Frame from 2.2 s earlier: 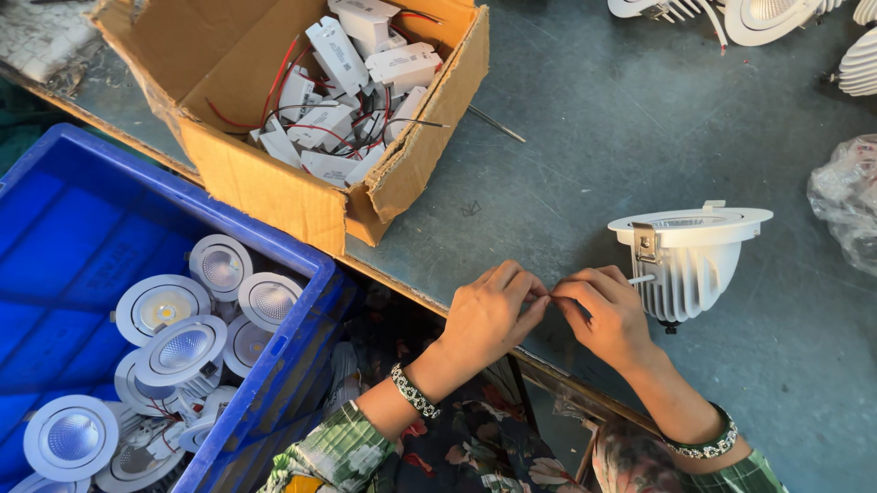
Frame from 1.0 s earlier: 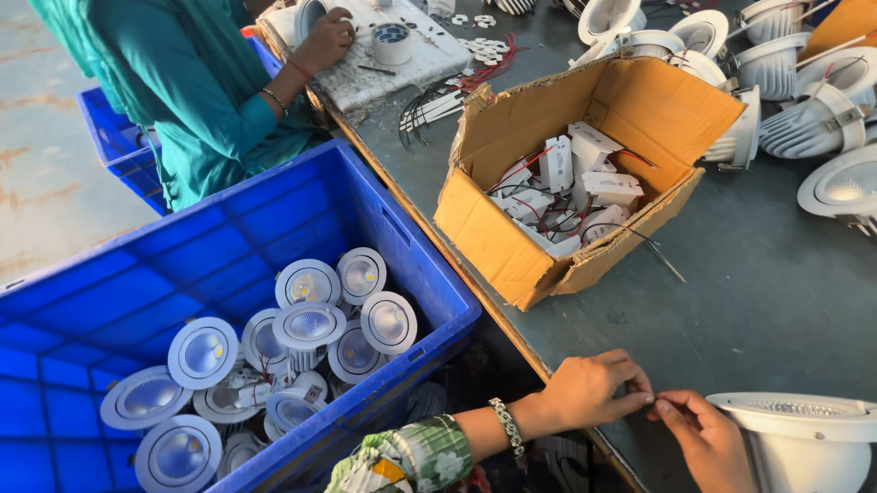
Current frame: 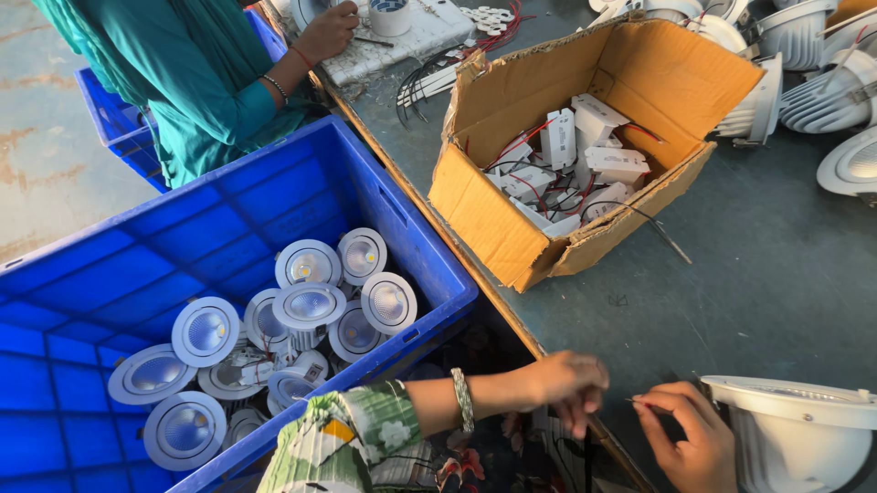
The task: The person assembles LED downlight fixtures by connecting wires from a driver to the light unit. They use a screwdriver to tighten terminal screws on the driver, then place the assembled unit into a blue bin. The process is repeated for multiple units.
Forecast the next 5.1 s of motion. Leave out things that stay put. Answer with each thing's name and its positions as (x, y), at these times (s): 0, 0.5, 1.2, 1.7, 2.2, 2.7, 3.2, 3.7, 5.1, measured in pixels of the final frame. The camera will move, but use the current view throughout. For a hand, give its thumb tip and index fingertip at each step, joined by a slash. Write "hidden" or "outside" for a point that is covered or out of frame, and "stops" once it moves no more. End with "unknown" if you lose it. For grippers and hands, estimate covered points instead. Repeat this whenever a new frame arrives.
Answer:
large white LED downlight with wire leads: (795, 430) (792, 425) (788, 424) (800, 427) (802, 432) (806, 439) (808, 430) (808, 425) (819, 438)
left hand: (602, 379)/(597, 391) (627, 393)/(625, 380) (608, 388)/(605, 404) (630, 392)/(635, 377) (633, 401)/(627, 388) (617, 401)/(611, 416) (624, 400)/(616, 378) (628, 394)/(622, 384) (633, 405)/(626, 406)

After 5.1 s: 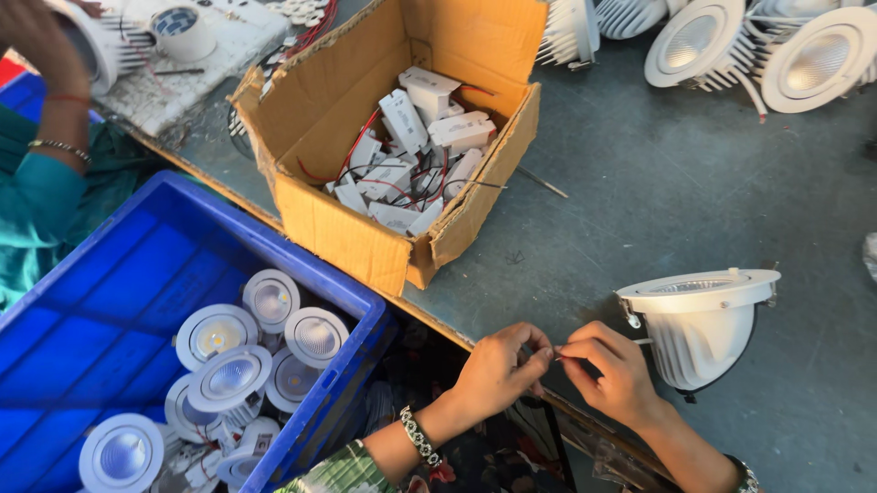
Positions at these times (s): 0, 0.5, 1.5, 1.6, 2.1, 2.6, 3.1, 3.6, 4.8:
large white LED downlight with wire leads: (699, 323) (693, 324) (698, 320) (698, 321) (707, 327) (692, 328) (682, 319) (673, 312) (623, 307)
left hand: (550, 355)/(546, 357) (538, 344)/(536, 360) (549, 352)/(541, 346) (548, 352)/(542, 352) (522, 351)/(525, 360) (501, 311)/(493, 301) (459, 185)/(449, 176) (573, 363)/(569, 327) (548, 331)/(555, 336)
right hand: (563, 358)/(566, 349) (555, 355)/(560, 347) (564, 350)/(568, 343) (563, 350)/(568, 343) (571, 349)/(575, 346) (575, 353)/(571, 344) (587, 339)/(585, 331) (587, 333)/(591, 327) (584, 344)/(572, 343)

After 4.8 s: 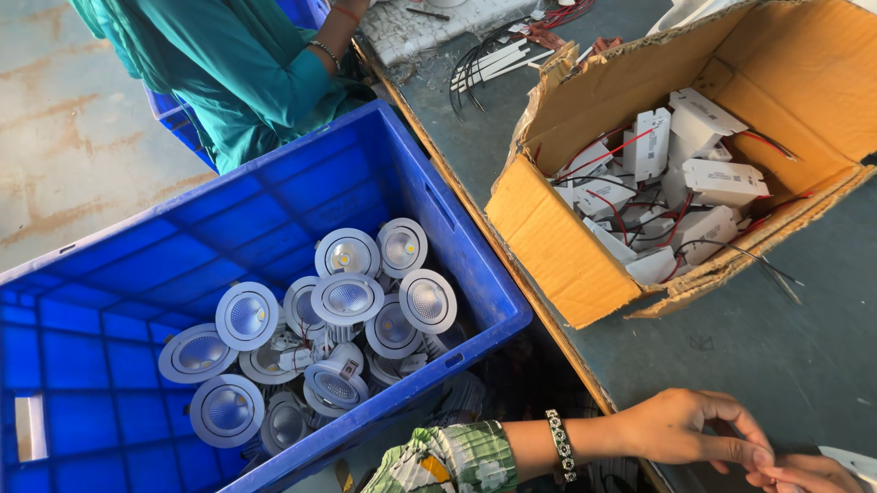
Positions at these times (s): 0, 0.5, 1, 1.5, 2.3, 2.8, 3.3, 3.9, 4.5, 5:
large white LED downlight with wire leads: (852, 466) (845, 455) (861, 445) outside outside outside outside outside outside outside
left hand: (755, 457)/(752, 460) (747, 456)/(745, 455) (741, 439)/(751, 443) (733, 409)/(737, 419) (777, 468)/(782, 451) (767, 442)/(764, 434) (788, 459)/(793, 444) (777, 472)/(761, 429) (765, 445)/(756, 444) (745, 427)/(748, 423)
right hand: (746, 463)/(725, 451) (748, 454)/(733, 451) (787, 472)/(782, 458) (771, 457)/(766, 444) (773, 461)/(772, 447) (780, 464)/(771, 451) (766, 453)/(768, 432) (784, 447)/(781, 436) (776, 455)/(773, 446) (781, 453)/(780, 447)

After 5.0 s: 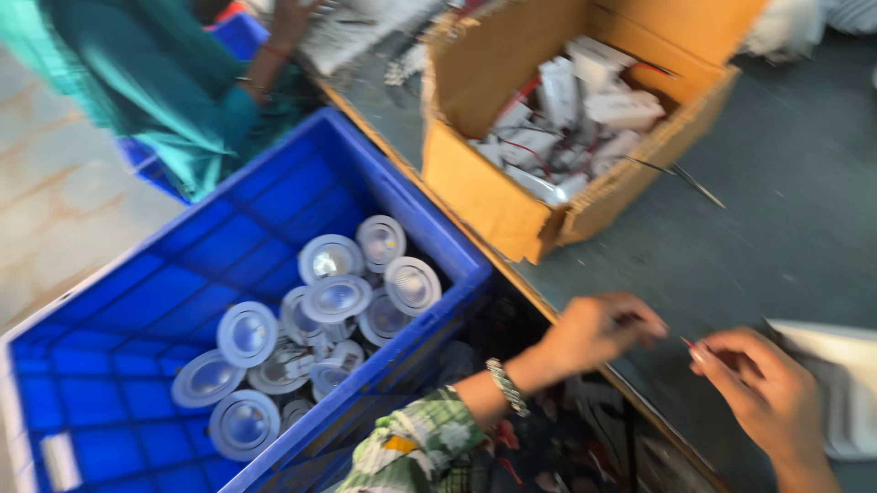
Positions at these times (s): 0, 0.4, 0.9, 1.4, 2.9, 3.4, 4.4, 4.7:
large white LED downlight with wire leads: (836, 381) (861, 363) (786, 358) (790, 376) (865, 379) (866, 381) stops
left hand: (651, 332)/(656, 329) (633, 318)/(638, 323) (668, 367)/(666, 353) (631, 333)/(657, 334) (656, 317)/(662, 307) (646, 342)/(649, 371) (644, 353)/(652, 372) (664, 363)/(661, 360)
right hand: (702, 354)/(702, 349) (680, 348)/(682, 339) (692, 366)/(692, 358) (699, 366)/(685, 368) (687, 356)/(681, 362) (675, 367)/(678, 362) stops

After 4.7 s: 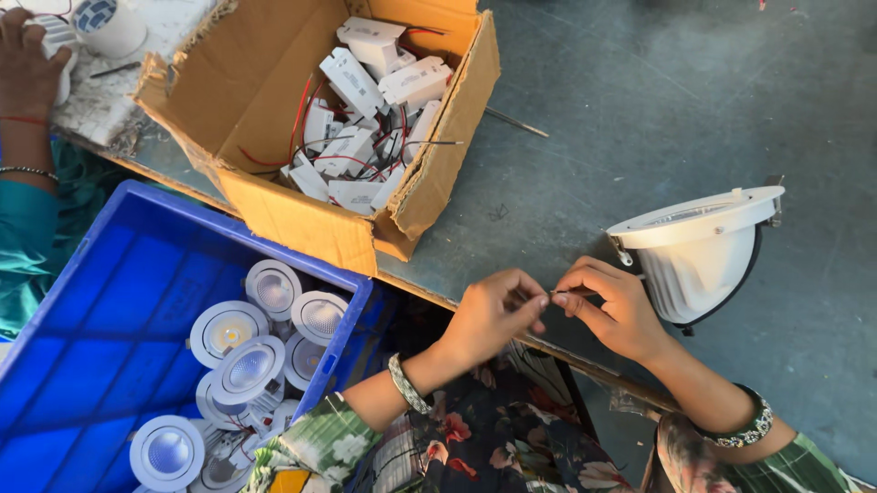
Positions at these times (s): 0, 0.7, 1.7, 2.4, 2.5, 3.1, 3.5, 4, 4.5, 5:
large white LED downlight with wire leads: (696, 251) (680, 260) (696, 242) (675, 246) (676, 243) (693, 241) (698, 249) (706, 240) (712, 247) (713, 247)
white LED driver with red and black wires: (415, 81) (415, 81) (415, 81) (415, 81) (415, 81) (415, 81) (432, 69) (499, 287) (533, 286) (519, 287)
left hand: (544, 302)/(542, 300) (534, 294)/(540, 293) (544, 304)/(539, 294) (534, 297)/(539, 309) (534, 301)/(535, 308) (448, 181)/(454, 179) (440, 82)/(416, 40) (471, 271)/(498, 246) (525, 289)/(515, 252) (530, 319)/(515, 258)
right hand: (559, 301)/(561, 295) (572, 289)/(571, 288) (563, 292)/(567, 292) (552, 306)/(550, 300) (552, 306)/(551, 300) (574, 298)/(570, 295) (574, 306)/(573, 301) (575, 279)/(572, 271) (577, 279)/(577, 270) (580, 285)/(577, 277)

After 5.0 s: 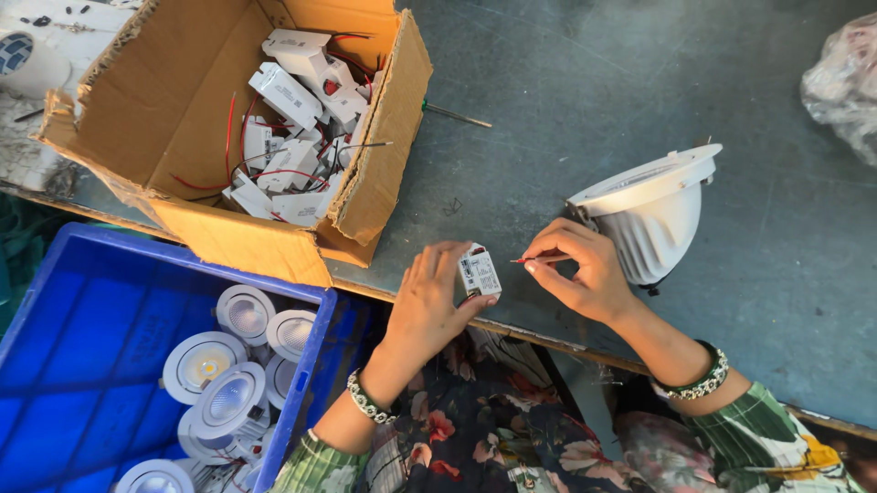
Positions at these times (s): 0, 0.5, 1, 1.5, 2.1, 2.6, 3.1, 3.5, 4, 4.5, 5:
white LED driver with red and black wires: (478, 273) (494, 286) stops
green-handled screwdriver: (447, 114) (447, 114) (447, 114) (475, 114) (478, 193) (410, 270) (412, 278) (393, 266) (398, 275) (391, 276) (425, 239)
left hand: (491, 302)/(468, 244) (513, 270)/(504, 255) (515, 264)/(507, 260) (472, 104)/(472, 94) (473, 144)/(487, 130) (452, 253)/(462, 267) (446, 282)/(461, 246) (435, 267)/(426, 282) (434, 267)/(421, 289) (438, 286)/(423, 279) (451, 261)/(451, 244)
right hand: (533, 262)/(529, 255) (527, 270)/(525, 263) (536, 265)/(534, 259) (533, 261)/(532, 252) (552, 247)/(550, 241) (542, 257)/(540, 248) (543, 258)/(541, 253) (535, 265)/(533, 259) (535, 265)/(534, 258) (532, 269)/(531, 262) (531, 272)/(530, 267)

